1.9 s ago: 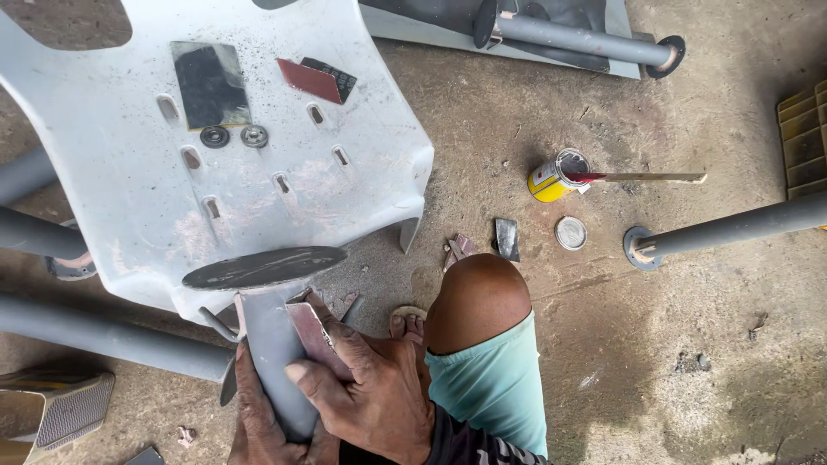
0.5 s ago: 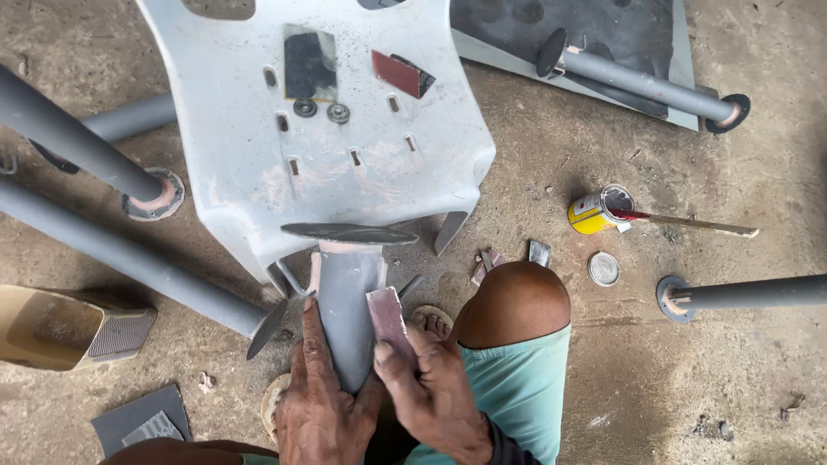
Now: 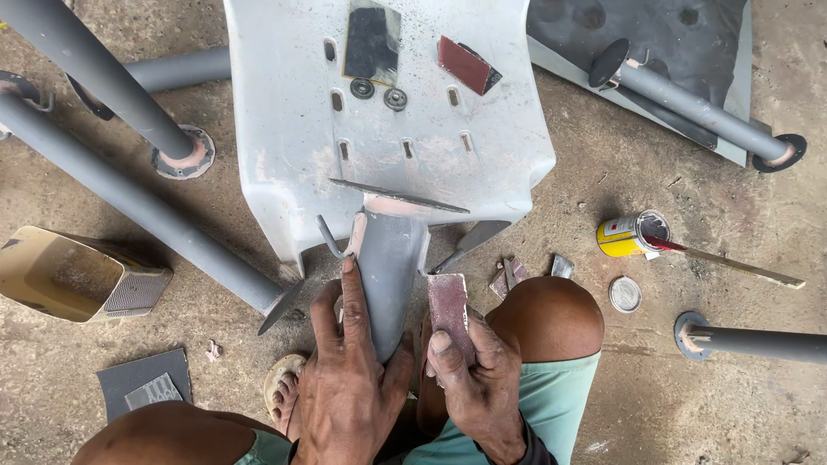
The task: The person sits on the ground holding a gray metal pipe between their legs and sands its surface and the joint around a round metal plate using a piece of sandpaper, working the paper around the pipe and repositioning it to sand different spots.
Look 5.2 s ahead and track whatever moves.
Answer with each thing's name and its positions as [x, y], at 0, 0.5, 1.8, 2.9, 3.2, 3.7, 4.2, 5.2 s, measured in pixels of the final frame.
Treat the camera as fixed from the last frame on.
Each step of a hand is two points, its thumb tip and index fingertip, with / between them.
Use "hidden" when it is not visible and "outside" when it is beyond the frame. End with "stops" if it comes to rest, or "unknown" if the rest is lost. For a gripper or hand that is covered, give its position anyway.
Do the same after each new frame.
gray metal pipe with round plate and hooks: [385, 297] [362, 310] [345, 300] [353, 305] [355, 306] [352, 305] [326, 265] [373, 289]
folded maroon sandpaper: [448, 313] [406, 294] [399, 272] [405, 254] [407, 252] [399, 285] [388, 278] [470, 328]
left hand: [409, 343]/[337, 251] [383, 359]/[320, 269] [380, 353]/[311, 270] [399, 363]/[323, 269] [400, 361]/[323, 267] [393, 355]/[321, 268] [363, 345]/[307, 266] [408, 315]/[415, 259]
right hand: [436, 331]/[430, 333] [386, 311]/[389, 304] [383, 287]/[403, 231] [387, 289]/[412, 230] [391, 293]/[417, 241] [390, 292]/[410, 241] [383, 308]/[387, 261] [468, 351]/[452, 332]

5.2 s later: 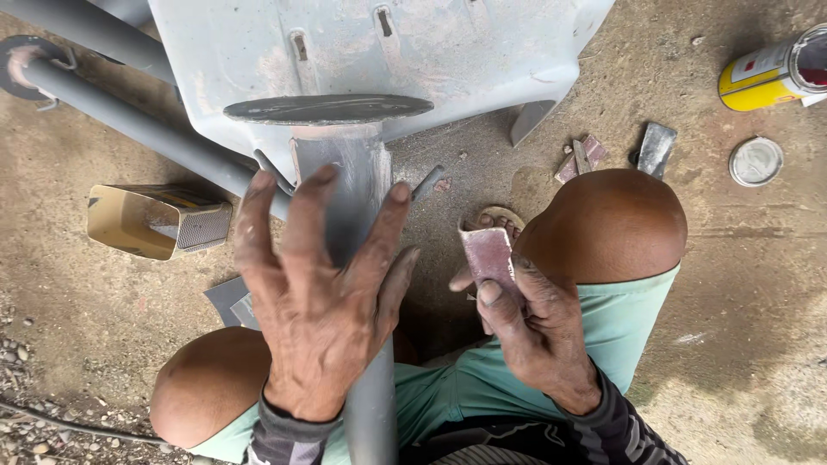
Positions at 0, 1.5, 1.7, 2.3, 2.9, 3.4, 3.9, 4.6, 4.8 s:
gray metal pipe with round plate and hooks: [351, 232] [385, 236] [392, 234] [408, 220] [408, 227] [401, 235] [402, 232] [388, 253] [352, 265]
folded maroon sandpaper: [490, 261] [457, 184] [451, 220] [461, 213] [473, 223] [470, 218] [458, 237] [459, 191] [470, 285]
left hand: [409, 253]/[392, 191] [424, 280]/[319, 203] [431, 275]/[329, 202] [419, 270]/[356, 208] [416, 278]/[349, 213] [426, 281]/[344, 218] [411, 282]/[346, 220] [419, 296]/[319, 222] [405, 288]/[286, 212]
right hand: [484, 290]/[469, 265] [459, 209]/[448, 227] [451, 214]/[429, 217] [453, 208]/[437, 202] [462, 224]/[449, 208] [472, 234]/[457, 248] [456, 227]/[450, 203] [445, 246]/[442, 230] [463, 324]/[455, 275]

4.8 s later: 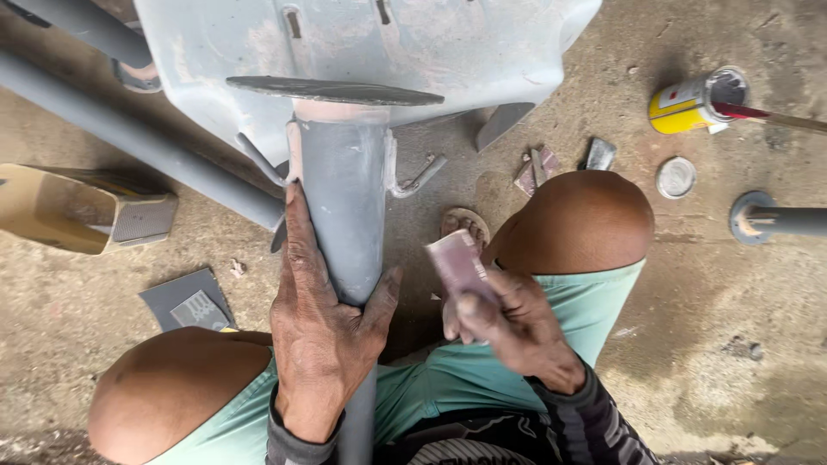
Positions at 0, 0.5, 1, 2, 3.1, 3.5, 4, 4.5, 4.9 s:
gray metal pipe with round plate and hooks: [349, 245] [336, 225] stops
folded maroon sandpaper: [461, 269] [443, 333] [413, 308] [453, 287] [463, 291] [469, 300] [466, 304] [465, 285] [452, 277]
left hand: [397, 272]/[281, 187] [437, 353]/[420, 304] [392, 291]/[391, 270] [435, 284]/[419, 293] [476, 330]/[449, 261] [443, 342]/[452, 316] [437, 335]/[445, 310] [440, 309]/[435, 289] [424, 294]/[417, 271]
right hand: [454, 308]/[447, 259] [449, 358]/[434, 318] [393, 359]/[424, 275] [432, 306]/[453, 267] [488, 312]/[457, 274] [463, 321]/[458, 306] [453, 325]/[456, 293] [452, 286]/[454, 264] [451, 278]/[452, 242]

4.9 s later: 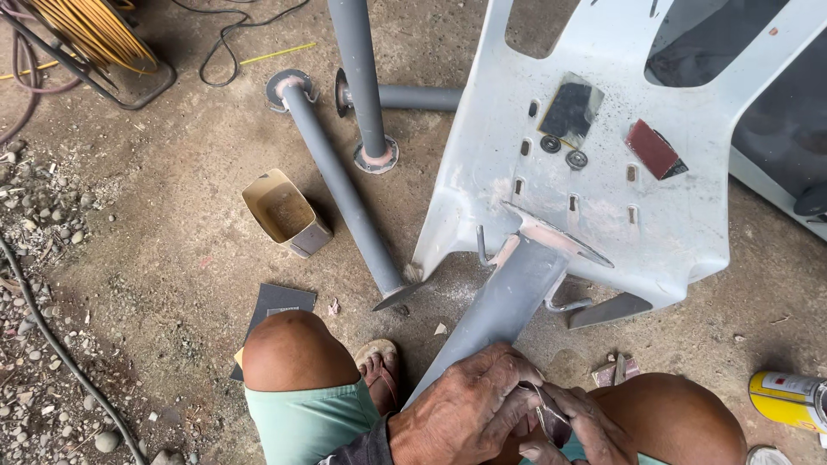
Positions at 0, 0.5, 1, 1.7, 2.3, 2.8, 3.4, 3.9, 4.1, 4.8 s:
gray metal pipe with round plate and hooks: [501, 310] [501, 310] [501, 310] [501, 310] [501, 310] [488, 336] stops
folded maroon sandpaper: [548, 413] [537, 395] [540, 398] [549, 409] [558, 400] [569, 356] [546, 344] [559, 320] [545, 342] [558, 322]
left hand: [532, 408]/[534, 387] [520, 392]/[520, 373] [521, 403]/[525, 382] [525, 414]/[539, 392] [529, 405]/[532, 364] [488, 382]/[482, 343] [491, 381]/[482, 346] stops
right hand: [537, 419]/[550, 388] [539, 403]/[548, 373] [553, 397]/[549, 377] [552, 409]/[552, 388] [543, 405]/[563, 419] [569, 340]/[571, 351] [555, 325]/[554, 342] [561, 317]/[568, 348] [554, 321]/[562, 344] [562, 316]/[565, 336]

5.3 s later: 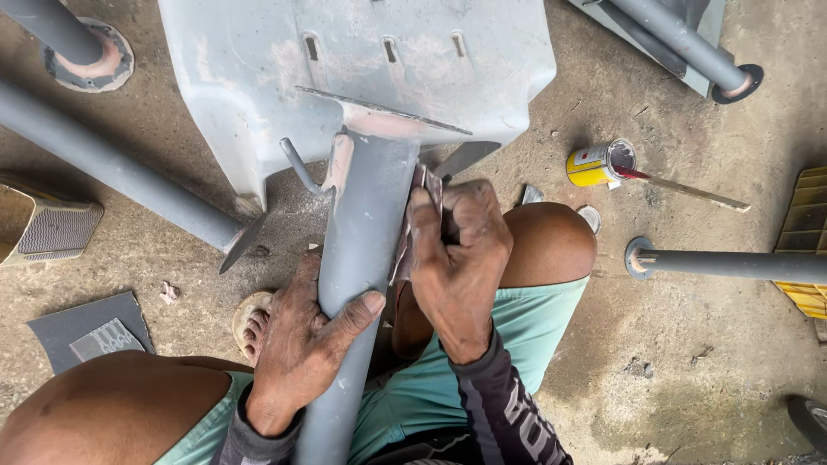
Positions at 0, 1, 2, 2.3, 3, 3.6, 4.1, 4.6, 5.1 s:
gray metal pipe with round plate and hooks: [358, 252] [352, 251] [346, 261] [346, 252] [340, 216] [335, 223] [332, 244] [305, 230] [317, 224]
folded maroon sandpaper: [420, 213] [414, 221] [448, 178] [445, 280] [440, 297] [427, 294] [411, 286] [410, 278] [431, 206]
left hand: [379, 298]/[354, 265] [366, 300]/[350, 255] [362, 300]/[345, 259] [383, 281]/[363, 224] [372, 217]/[378, 151] [379, 223]/[374, 150] [350, 246]/[306, 190] [342, 254]/[307, 205] [359, 249]/[279, 167]
right hand: [427, 196]/[434, 216] [416, 203]/[427, 220] [446, 178]/[453, 184] [438, 286]/[439, 262] [421, 312]/[442, 260] [421, 307]/[419, 277] [411, 295]/[405, 270] [407, 295]/[408, 256] [438, 219]/[463, 174]

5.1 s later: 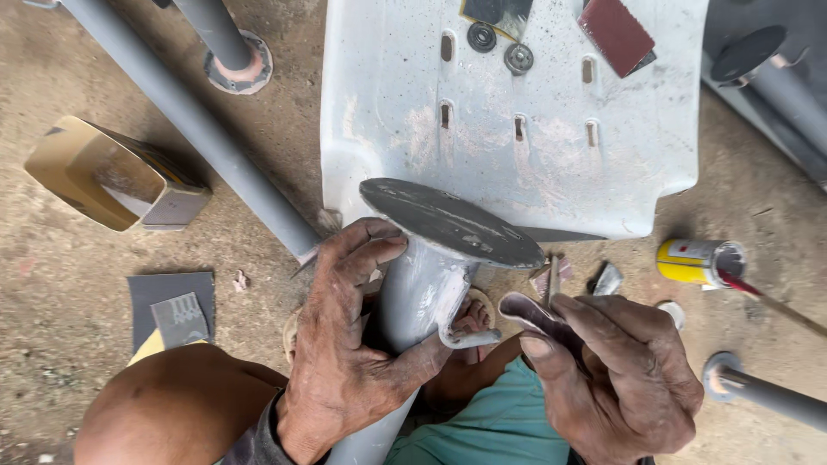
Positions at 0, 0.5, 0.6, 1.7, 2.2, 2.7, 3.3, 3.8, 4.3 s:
gray metal pipe with round plate and hooks: [413, 310] [417, 305] [418, 306] [429, 310] [434, 309] [437, 322] [431, 335] stops
folded maroon sandpaper: [534, 318] [515, 279] [496, 277] [540, 294] [513, 322] [518, 298] [581, 401] [507, 351] [476, 359]
left hand: [444, 338]/[392, 242] [457, 345]/[400, 237] [460, 345]/[401, 237] [466, 344]/[411, 240] [472, 341]/[414, 244] [472, 348]/[431, 260] [460, 381]/[407, 295] [451, 375]/[378, 273] [442, 357]/[388, 271]
right hand: [537, 332]/[580, 297] [530, 303]/[551, 289] [529, 302]/[531, 297] [572, 317]/[583, 314] [536, 332]/[548, 320] [551, 313]/[563, 295] [578, 432]/[592, 393] [496, 380]/[529, 361] [470, 374]/[485, 370]

